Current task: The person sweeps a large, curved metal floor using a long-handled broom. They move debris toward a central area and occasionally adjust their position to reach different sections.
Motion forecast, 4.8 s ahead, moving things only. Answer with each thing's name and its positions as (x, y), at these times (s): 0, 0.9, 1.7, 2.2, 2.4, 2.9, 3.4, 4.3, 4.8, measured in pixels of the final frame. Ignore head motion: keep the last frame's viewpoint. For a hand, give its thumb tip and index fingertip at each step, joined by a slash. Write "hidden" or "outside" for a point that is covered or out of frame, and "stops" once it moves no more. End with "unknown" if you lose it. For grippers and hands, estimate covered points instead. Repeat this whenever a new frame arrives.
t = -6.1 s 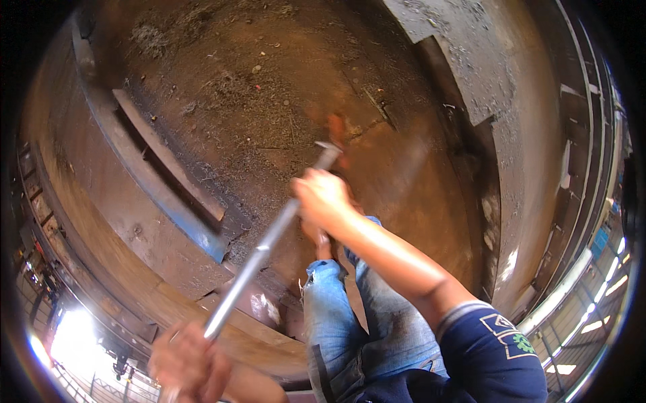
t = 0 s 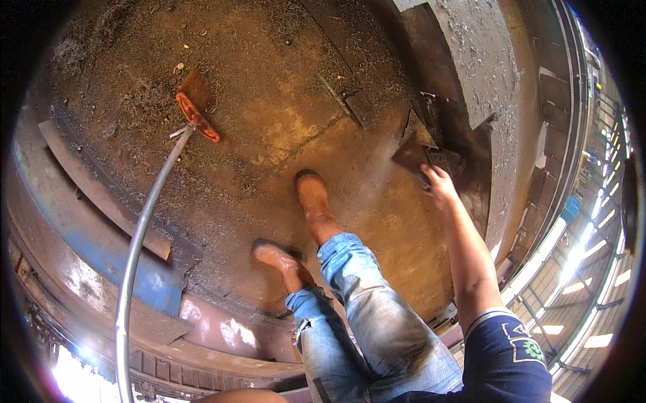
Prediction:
long-handled broom with orange head: (144, 217) (409, 248) (191, 26) hidden (51, 77) (107, 83) (89, 268) (89, 232) (77, 156)
right hand: (420, 166)/(422, 167) (393, 208)/(406, 194) (279, 49)/(290, 46) (75, 43)/(84, 34) (137, 68)/(158, 53) (176, 73)/(178, 76) (160, 231)/(189, 217) (185, 160)/(210, 153) (173, 125)/(186, 123)

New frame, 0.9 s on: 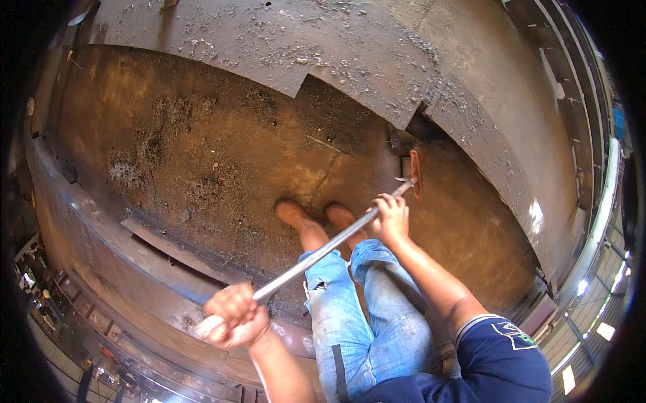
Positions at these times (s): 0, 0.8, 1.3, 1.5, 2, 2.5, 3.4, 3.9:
long-handled broom with orange head: (333, 245) (200, 195) (119, 208) (152, 220) (179, 214) (196, 272) (194, 263) (183, 244)
left hand: (216, 326)/(228, 326) (122, 283)/(131, 287) (100, 318)/(114, 319) (99, 333)/(112, 334) (119, 326)/(131, 322) outside (128, 375)/(146, 374) (119, 346)/(136, 348)
right hand: (365, 217)/(372, 203) (247, 161)/(252, 155) (138, 188)/(141, 183) (187, 197)/(193, 188) (209, 187)/(211, 187) (224, 264)/(235, 256) (226, 233)/(236, 227) (217, 218)/(223, 215)

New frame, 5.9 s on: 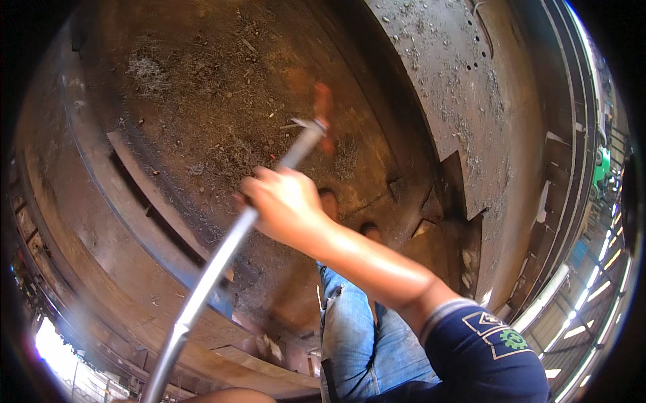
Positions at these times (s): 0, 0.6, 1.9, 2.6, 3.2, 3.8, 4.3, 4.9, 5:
long-handled broom with orange head: (237, 234) (216, 222) outside (325, 352) (366, 353) (415, 327) (401, 324) (380, 337) (386, 340)
right hand: (247, 207)/(259, 203) (205, 178)/(213, 173) (400, 236)/(402, 223) (369, 315)/(365, 308) (341, 382)/(341, 369) (428, 330)/(419, 322) (401, 325)/(403, 322) (385, 341)/(387, 333) (390, 343)/(391, 337)

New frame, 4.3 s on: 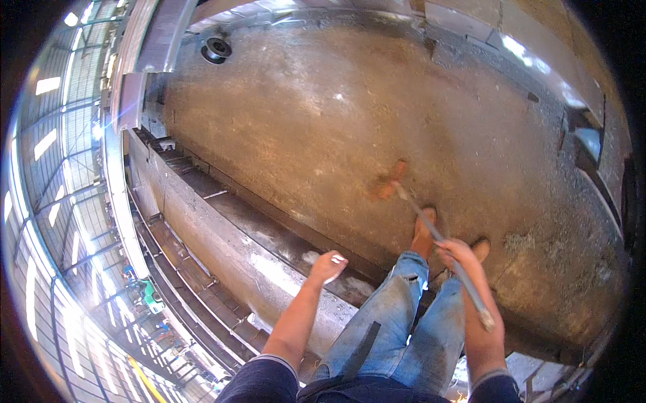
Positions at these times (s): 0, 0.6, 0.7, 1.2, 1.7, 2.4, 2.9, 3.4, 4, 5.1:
long-handled broom with orange head: (439, 239) (502, 257) (475, 237) (572, 309) (541, 258) (485, 260) (540, 298) (549, 291) (549, 272) (548, 235)
left hand: (351, 257)/(346, 255) (371, 257)/(367, 255) (381, 262)/(376, 259) (437, 256)/(432, 255) (496, 257)/(488, 254) (496, 290)/(491, 283) (454, 282)/(448, 281) (475, 279)/(470, 277) (462, 259)/(458, 259) (471, 270)/(472, 234)
right hand: (444, 244)/(443, 248) (498, 262)/(492, 263) (472, 242)/(468, 242) (565, 313)/(565, 312) (542, 267)/(538, 265) (490, 264)/(488, 258) (540, 303)/(539, 304) (547, 298)/(542, 294) (553, 271)/(547, 262) (548, 246)/(543, 233)

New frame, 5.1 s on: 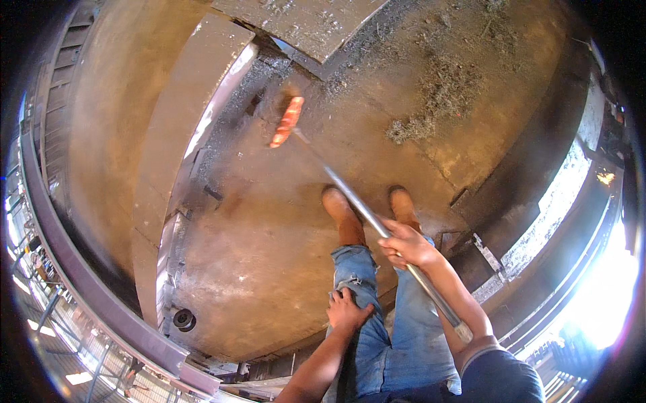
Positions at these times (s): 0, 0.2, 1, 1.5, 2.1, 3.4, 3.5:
long-handled broom with orange head: (371, 219) (375, 174) (504, 147) (427, 190) (504, 158) (476, 215) (476, 211)
left hand: (371, 308)/(345, 292) (367, 306)/(341, 288) (370, 304)/(345, 286) (373, 296)/(345, 282) (396, 279)/(367, 269) (566, 316)/(563, 308) (562, 321)/(560, 313)
right hand: (378, 237)/(370, 219) (380, 194)/(373, 180) (498, 155)/(501, 140) (431, 198)/(425, 183) (525, 192)/(515, 183) (485, 254)/(483, 238) (486, 252)/(486, 235)

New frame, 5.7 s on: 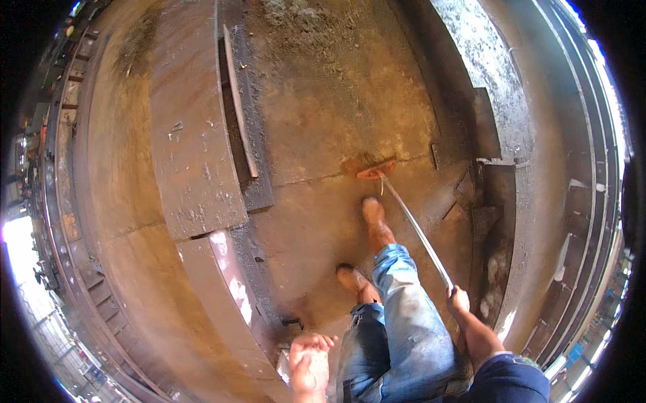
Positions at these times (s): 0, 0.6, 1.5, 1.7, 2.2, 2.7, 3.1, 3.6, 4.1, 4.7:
long-handled broom with orange head: (429, 250) (366, 83) (416, 173) (383, 93) (363, 129) (358, 174) (288, 99) (334, 201) (293, 110) (344, 204)
left hand: (301, 364)/(312, 346) (355, 262)/(364, 257) (349, 273)/(354, 272) (358, 279)/(359, 279) (402, 294)/(354, 273) (379, 285)/(339, 267) (344, 284)/(312, 262) (332, 286)/(306, 263) (335, 291)/(309, 265) (349, 293)/(320, 266)
right hand: (449, 286)/(454, 293) (374, 93)/(381, 104) (435, 199)/(441, 204) (397, 114)/(404, 122) (379, 147)/(386, 155) (377, 216)/(380, 192) (291, 118)/(299, 112) (357, 245)/(359, 226) (298, 126)/(304, 116) (378, 249)/(376, 228)

